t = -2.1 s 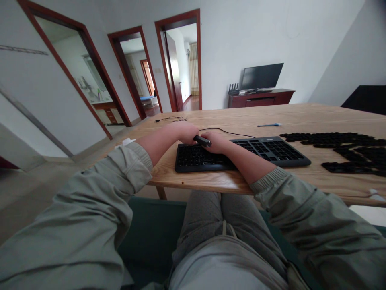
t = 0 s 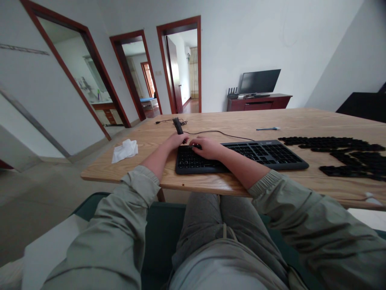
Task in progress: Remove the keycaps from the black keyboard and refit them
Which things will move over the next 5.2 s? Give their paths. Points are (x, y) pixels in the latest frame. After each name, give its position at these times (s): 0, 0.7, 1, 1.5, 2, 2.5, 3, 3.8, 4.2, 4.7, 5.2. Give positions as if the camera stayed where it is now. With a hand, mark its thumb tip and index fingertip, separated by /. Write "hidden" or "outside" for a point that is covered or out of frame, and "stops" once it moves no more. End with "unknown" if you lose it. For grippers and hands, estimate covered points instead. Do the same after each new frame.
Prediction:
black keycap puller tool: (179, 127) (176, 127) (173, 125) (166, 122) (170, 123) (171, 123) (188, 127) (208, 127) (206, 128) (197, 129) (199, 130)
left hand: (188, 138)/(186, 141) (187, 138)/(186, 141) (186, 134)/(184, 137) (180, 128)/(180, 131) (184, 130)/(183, 135) (184, 131)/(184, 135) (189, 139)/(189, 134) (198, 146)/(198, 138) (197, 147)/(196, 144) (186, 144)/(186, 142) (185, 146)/(185, 146)
right hand: (194, 149)/(190, 147) (192, 148)/(188, 148) (193, 146)/(188, 146) (241, 126)/(241, 124) (311, 149)/(294, 140) unknown

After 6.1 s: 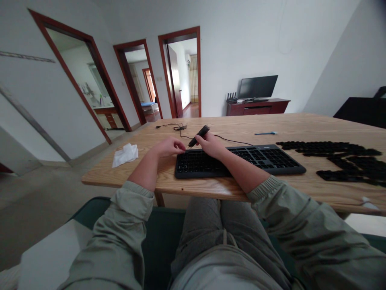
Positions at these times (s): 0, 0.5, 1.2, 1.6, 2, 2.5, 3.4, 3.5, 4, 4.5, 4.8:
black keycap puller tool: (199, 135) (198, 135) (195, 137) (187, 133) (186, 132) (184, 131) (159, 121) (161, 122) (161, 121) (172, 124) (188, 136)
left hand: (185, 153)/(186, 153) (185, 153)/(186, 153) (194, 149)/(192, 139) (187, 140)/(189, 137) (187, 139)/(187, 140) (187, 136)/(185, 139) (169, 123)/(171, 133) (171, 123)/(171, 133) (172, 124)/(170, 132) (185, 135)/(179, 138) (191, 145)/(188, 143)
right hand: (195, 136)/(196, 141) (194, 136)/(195, 142) (193, 143)/(188, 140) (194, 152)/(189, 149) (189, 154)/(185, 155) (188, 153)/(184, 154) (249, 136)/(246, 135) (275, 135)/(272, 135) (302, 155)/(297, 154) (270, 138)/(270, 137) (193, 140)/(193, 135)

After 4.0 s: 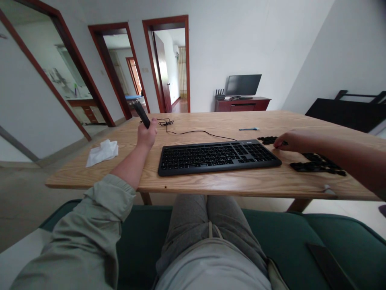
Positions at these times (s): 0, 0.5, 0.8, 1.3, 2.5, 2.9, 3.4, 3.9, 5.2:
black keycap puller tool: (142, 115) (155, 119) (172, 132) (181, 132) (180, 135) (180, 135) (180, 137) (180, 135) (175, 130)
left hand: (155, 118)/(153, 128) (169, 131)/(164, 134) (175, 142)/(172, 139) (168, 146)/(166, 141) (164, 148)/(166, 147) (163, 151)/(165, 149) (165, 151)/(165, 152) (176, 147)/(175, 143) (173, 137)/(172, 138)
right hand: (279, 150)/(275, 149) (252, 134)/(251, 133) (177, 136)/(178, 131) (171, 135)/(173, 138) (170, 138)/(173, 140) (170, 138)/(172, 139) (172, 142)/(173, 140) (174, 144)/(172, 140) (170, 147)/(174, 148)

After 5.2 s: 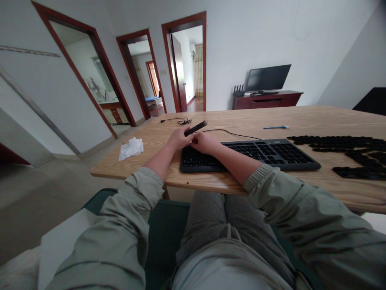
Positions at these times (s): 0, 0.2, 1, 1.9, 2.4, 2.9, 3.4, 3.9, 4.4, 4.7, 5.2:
black keycap puller tool: (195, 128) (187, 124) (182, 123) (166, 116) (172, 115) (203, 118) (234, 129) (235, 125) stops
white tissue wipe: (134, 145) (134, 145) (134, 145) (134, 145) (134, 145) (134, 145) (134, 145) (134, 145) (136, 144) (129, 140) (143, 137)
left hand: (193, 135)/(192, 136) (189, 131)/(188, 134) (188, 124)/(187, 131) (173, 114)/(178, 123) (181, 115)/(179, 121) (198, 127)/(198, 125) (227, 133)/(228, 130) (219, 126)/(223, 121) (140, 150)/(136, 149) (126, 137)/(127, 133) unknown
right hand: (190, 144)/(193, 146) (191, 145)/(192, 146) (188, 146)/(185, 147) (191, 145)/(184, 132) (279, 127)/(273, 123) (309, 147)/(307, 145) (278, 134)/(274, 127) (275, 140)/(270, 137) (272, 140)/(268, 138) (274, 141)/(271, 139) (276, 141)/(272, 140)

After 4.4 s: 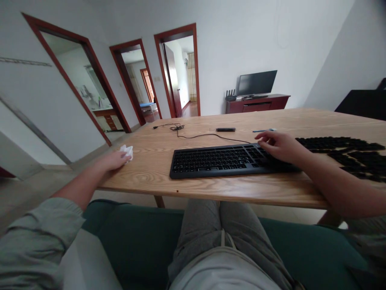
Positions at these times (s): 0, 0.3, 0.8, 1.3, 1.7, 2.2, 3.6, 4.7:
white tissue wipe: (126, 152) (119, 148) (133, 145) (152, 140) (195, 134) (176, 160) (251, 145) hidden
left hand: (131, 158)/(127, 157) (116, 145)/(117, 141) unknown
right hand: (259, 144)/(256, 141) (261, 144)/(259, 143) (263, 144)/(260, 143) (249, 133)/(248, 133) (200, 129)/(197, 125) (174, 156)/(178, 156) (237, 150)/(241, 149) unknown

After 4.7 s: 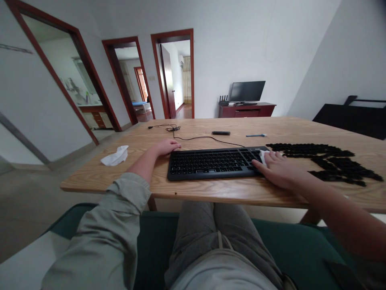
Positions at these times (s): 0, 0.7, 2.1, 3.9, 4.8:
white tissue wipe: hidden (172, 169) (168, 161) hidden (182, 157)

